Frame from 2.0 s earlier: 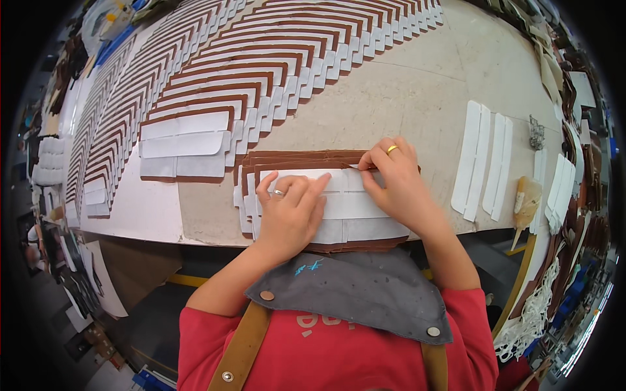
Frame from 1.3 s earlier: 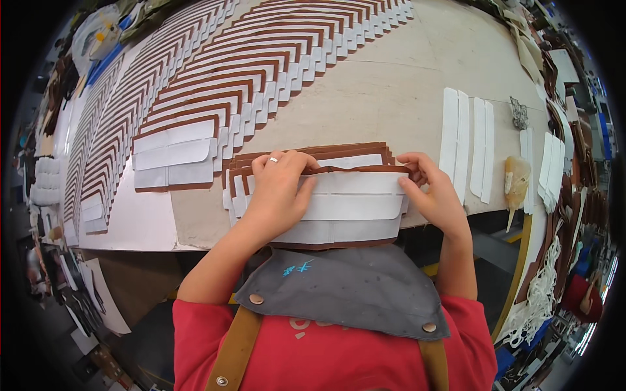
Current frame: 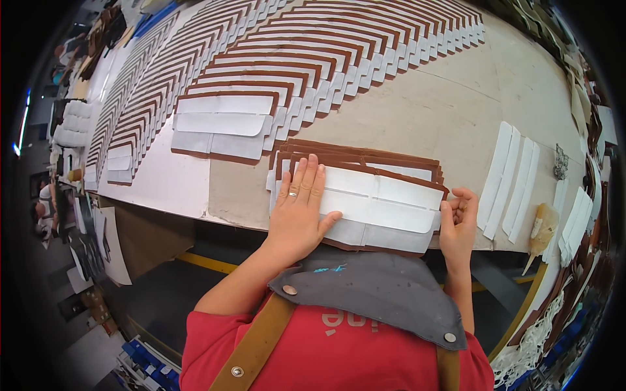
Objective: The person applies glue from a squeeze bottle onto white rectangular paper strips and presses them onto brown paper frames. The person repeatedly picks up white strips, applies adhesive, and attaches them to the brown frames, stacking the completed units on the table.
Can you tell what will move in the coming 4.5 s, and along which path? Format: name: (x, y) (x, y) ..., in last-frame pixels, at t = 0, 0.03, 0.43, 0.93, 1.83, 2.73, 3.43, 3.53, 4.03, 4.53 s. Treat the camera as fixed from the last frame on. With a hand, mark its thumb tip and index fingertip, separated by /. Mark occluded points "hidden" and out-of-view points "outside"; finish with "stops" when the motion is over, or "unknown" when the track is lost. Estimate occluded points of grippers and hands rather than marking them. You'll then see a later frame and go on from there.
brown panel with white lining and strip: (364, 208) (364, 208) (372, 212) (381, 218) (411, 141) (418, 141) (422, 143) (424, 145) (409, 136) (294, 125)
left hand: (335, 213)/(320, 166) (331, 209)/(315, 164) (310, 190)/(295, 152) (364, 188)/(365, 169) (445, 162)/(456, 134) (369, 128)/(360, 96) (341, 102)/(336, 67) (339, 101)/(331, 66) (323, 87)/(317, 64) (224, 99)/(211, 76)
right hand: (444, 203)/(451, 190) (445, 202)/(451, 190) (440, 201)/(447, 178) (445, 208)/(446, 201) (477, 155)/(474, 138) (468, 149)/(464, 133) (431, 113)/(433, 110) (434, 115)/(436, 111) (466, 134)/(464, 129) (406, 93)/(402, 92)

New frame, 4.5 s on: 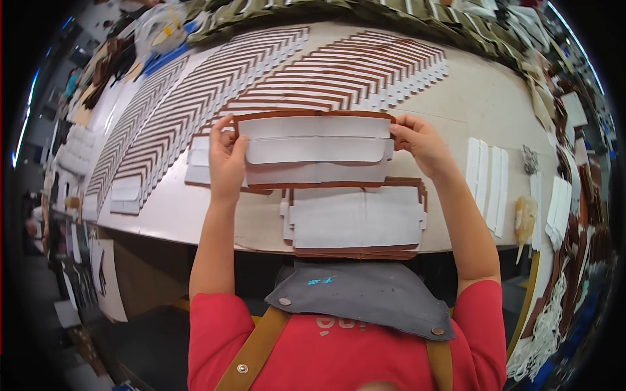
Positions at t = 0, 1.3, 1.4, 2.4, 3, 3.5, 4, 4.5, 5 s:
brown panel with white lining and strip: (315, 150) (225, 171) stops
white slotted paper strip: (476, 179) (476, 179) (476, 179) (476, 179) (476, 179) (468, 193) (491, 178) (389, 132) (370, 155)
left hand: (243, 137)/(232, 117) (182, 158)/(175, 143) (183, 158)/(177, 143) (219, 146)/(213, 128) (243, 154)/(233, 128) (268, 133)/(259, 105) (317, 168)/(319, 141) (339, 157)/(341, 145) (319, 161)/(317, 154)
right hand: (389, 128)/(385, 128) (293, 167)/(277, 153) (294, 167)/(280, 154) (300, 171)/(282, 154) (365, 119)/(364, 108) (470, 153)/(471, 154) (493, 132)/(493, 131) (453, 145)/(443, 123) (445, 162)/(437, 149)

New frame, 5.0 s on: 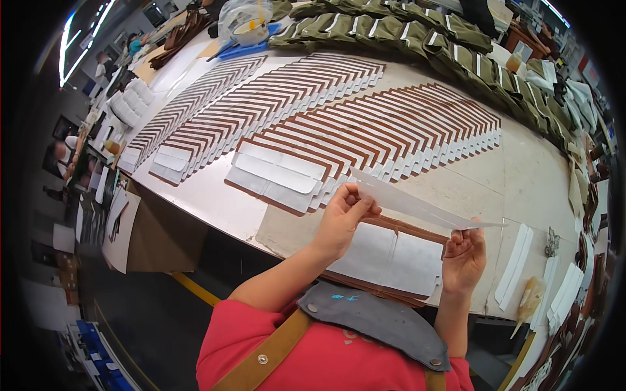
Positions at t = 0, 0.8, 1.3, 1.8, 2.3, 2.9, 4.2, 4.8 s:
white slotted paper strip: (416, 207) (396, 242) (387, 252) (386, 253) (387, 252) (383, 252) (389, 248) (390, 247)
left hand: (368, 197)/(368, 190) (340, 241)/(331, 209) (333, 252)/(342, 233) (334, 256)/(342, 234) (335, 256)/(342, 233) (328, 256)/(335, 233) (372, 256)/(381, 239) (370, 225)/(373, 213)
right hand: (475, 229)/(472, 216) (452, 266)/(466, 254) (431, 280)/(435, 264) (431, 280)/(433, 264) (432, 281)/(434, 264) (428, 278)/(433, 256) (402, 238)/(405, 234) (409, 242)/(415, 238)

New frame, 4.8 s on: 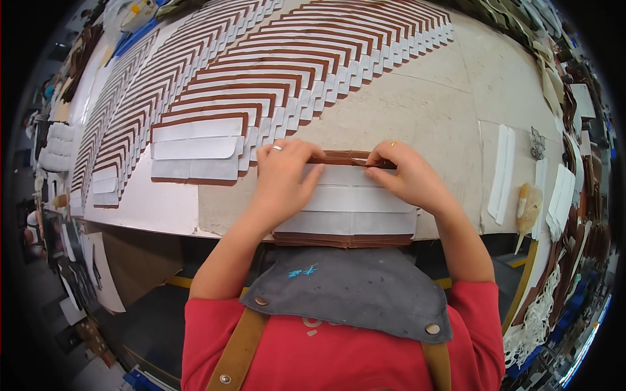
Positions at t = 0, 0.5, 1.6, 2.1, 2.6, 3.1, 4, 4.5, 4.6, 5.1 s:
brown panel with white lining: (347, 201) (348, 197) (295, 188) (191, 163) stops
white slotted paper strip: (348, 188) (349, 185) (292, 180) (189, 151) stops
white slotted paper strip: (502, 174) (502, 174) (502, 174) (502, 174) (502, 174) (502, 174) (502, 174) (498, 171) (506, 174) (380, 155)
left hand: (316, 168)/(316, 152) (280, 169)/(272, 145) (227, 174)/(218, 150) (149, 148)/(140, 137) (154, 146)/(145, 135) (155, 148)/(145, 135) (205, 140)/(187, 115) (272, 136)/(267, 104) (278, 148)/(276, 117) (316, 159)/(315, 135)
right hand: (372, 173)/(377, 167) (410, 178)/(412, 169) (393, 160)/(397, 167) (237, 138)/(247, 144) (261, 146)/(243, 137) (266, 146)/(244, 137) (459, 114)/(461, 111) (502, 132)/(501, 130) (507, 122)/(506, 122) (447, 146)/(441, 138)

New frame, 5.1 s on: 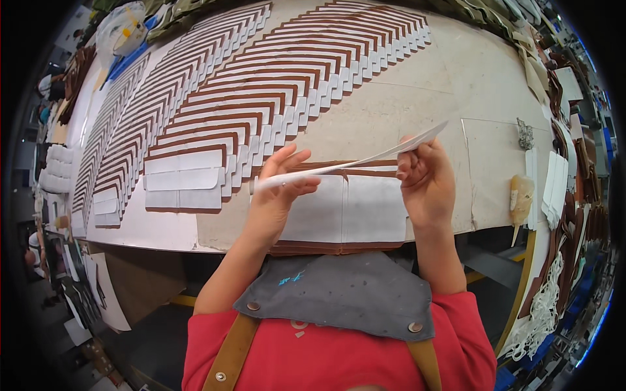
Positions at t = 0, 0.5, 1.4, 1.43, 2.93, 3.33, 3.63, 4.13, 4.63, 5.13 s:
white slotted paper strip: (357, 162) (345, 199) (341, 202) (341, 202) (340, 199) (340, 199) (340, 198) (339, 204) (337, 199) (331, 196)
left hand: (300, 171)/(299, 149) (282, 217)/(261, 192) (284, 220)/(284, 197) (284, 219)/(285, 197) (325, 217)/(329, 198) (323, 214)/(328, 196) (318, 207)/(321, 189) (329, 190)/(333, 181) (329, 205)/(335, 178) (289, 205)/(274, 171)
right hand: (425, 146)/(417, 139) (411, 216)/(429, 190) (401, 220)/(399, 202) (402, 220)/(399, 203) (359, 182)/(360, 179) (361, 184)/(358, 182) (361, 182)/(362, 182) (356, 189)/(355, 183) (350, 180)/(356, 175) (362, 177)/(364, 173)

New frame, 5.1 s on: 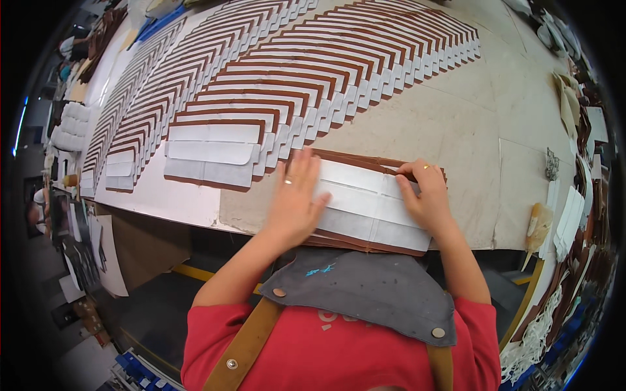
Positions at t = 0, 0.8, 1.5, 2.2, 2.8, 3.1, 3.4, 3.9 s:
brown panel with white lining: (367, 204) (207, 169) (207, 162) stops
white slotted paper strip: (369, 193) (206, 158) (206, 151) stops
left hand: (323, 194)/(313, 157) (160, 155)/(149, 143) (166, 147)/(156, 136) (229, 151)/(219, 136) (232, 151)/(223, 137) (235, 149)/(225, 135) (238, 149)/(228, 135) (241, 147)/(231, 133)
right hand: (401, 178)/(403, 174) (264, 147)/(263, 129) (254, 143)/(258, 121) (333, 107)/(333, 112) (353, 136)/(349, 132) (264, 125)/(263, 118) (270, 119)/(270, 112) (271, 116)/(273, 111)

